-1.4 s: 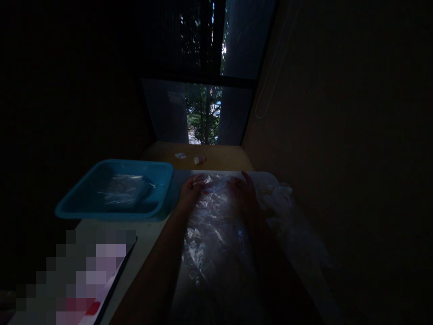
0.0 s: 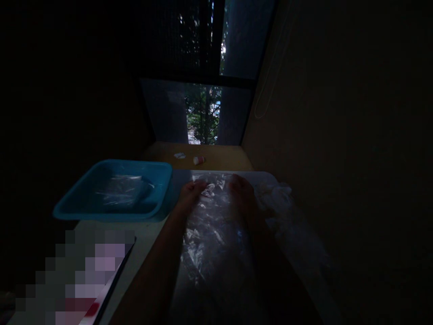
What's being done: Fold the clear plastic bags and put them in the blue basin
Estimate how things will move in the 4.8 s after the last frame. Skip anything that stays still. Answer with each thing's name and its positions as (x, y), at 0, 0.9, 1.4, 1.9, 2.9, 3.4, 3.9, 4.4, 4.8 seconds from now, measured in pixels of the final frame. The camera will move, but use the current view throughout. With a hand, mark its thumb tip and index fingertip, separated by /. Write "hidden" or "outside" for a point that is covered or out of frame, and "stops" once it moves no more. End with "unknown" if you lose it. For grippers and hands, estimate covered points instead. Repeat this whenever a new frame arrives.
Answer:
clear plastic bag: (216, 191) (212, 195) (217, 194) (215, 195) (216, 194) (215, 195) (215, 194) (213, 195) (211, 200)
left hand: (208, 184)/(206, 185) (187, 175)/(212, 186) (212, 192)/(216, 191) (209, 185)/(213, 183) (210, 186)/(215, 185) stops
right hand: (230, 184)/(234, 175) (233, 185)/(233, 174) (229, 186)/(228, 177) (225, 192)/(225, 179) (225, 187)/(223, 183) (225, 187)/(224, 185) (224, 185)/(223, 184) (215, 184)/(214, 184) (213, 189)/(209, 191)

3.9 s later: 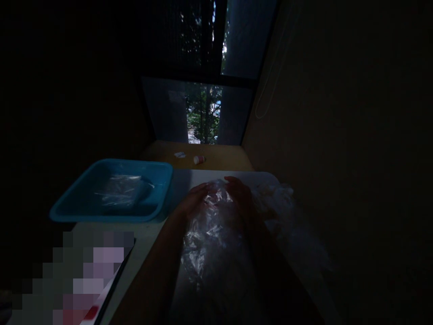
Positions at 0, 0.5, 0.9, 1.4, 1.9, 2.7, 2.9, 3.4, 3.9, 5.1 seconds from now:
left hand: (212, 188)/(215, 185) (212, 189)/(214, 186) (209, 189)/(214, 186) (208, 187)/(213, 184) (211, 190)/(213, 188) (200, 183)/(208, 180) (201, 184)/(207, 179) (211, 193)/(212, 189) (208, 190)/(210, 183) (210, 187)/(209, 185)
right hand: (226, 187)/(224, 185) (217, 185)/(215, 185) (214, 190)/(210, 192) (212, 191)/(208, 198) (221, 189)/(221, 180) (231, 183)/(225, 182) (223, 188)/(222, 187) (229, 184)/(228, 177) (225, 190)/(224, 189) (229, 183)/(230, 192)

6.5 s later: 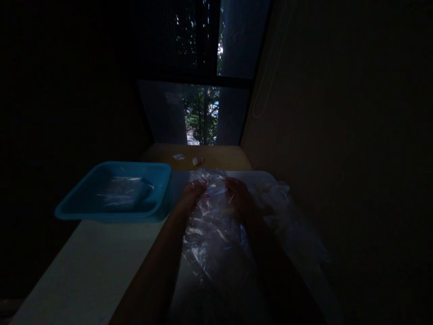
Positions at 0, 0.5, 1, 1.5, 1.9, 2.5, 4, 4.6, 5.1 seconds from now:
left hand: (209, 186)/(208, 184) (207, 186)/(206, 186) (206, 186)/(203, 186) (206, 185)/(203, 186) (208, 186)/(207, 184) (210, 187)/(207, 184) (206, 186)/(206, 186) (206, 185)/(207, 182) (201, 178)/(202, 184)

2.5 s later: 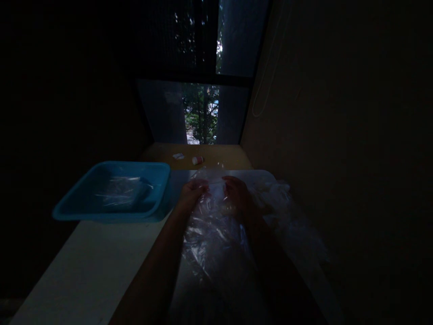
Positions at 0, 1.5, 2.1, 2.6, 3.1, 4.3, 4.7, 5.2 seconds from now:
left hand: (209, 187)/(206, 183) (206, 186)/(206, 185) (206, 185)/(207, 181) (201, 177)/(201, 183) (206, 183)/(206, 183) (205, 180)/(205, 184) (204, 182)/(202, 186) (201, 178)/(200, 180)

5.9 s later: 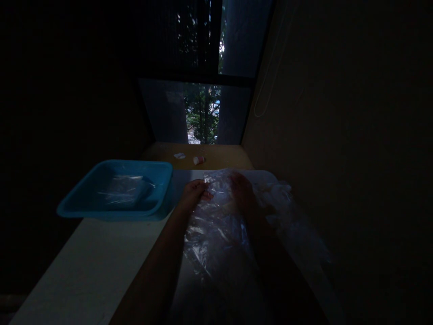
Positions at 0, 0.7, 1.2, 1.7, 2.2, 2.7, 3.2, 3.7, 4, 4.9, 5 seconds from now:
left hand: (211, 184)/(207, 186) (213, 188)/(208, 177) (207, 183)/(205, 175) (203, 180)/(205, 178) (209, 182)/(208, 183) (209, 181)/(207, 182) (210, 184)/(208, 188) (211, 185)/(209, 181) (211, 184)/(211, 184) (213, 186)/(210, 188) (211, 184)/(209, 189)
right hand: (232, 178)/(233, 178) (232, 178)/(234, 178) (228, 179)/(232, 182) (225, 182)/(229, 186) (231, 179)/(231, 180) (228, 181)/(228, 185) (232, 177)/(232, 183) (222, 184)/(226, 184) (225, 180)/(226, 190) (218, 187)/(223, 195) (219, 187)/(224, 195)

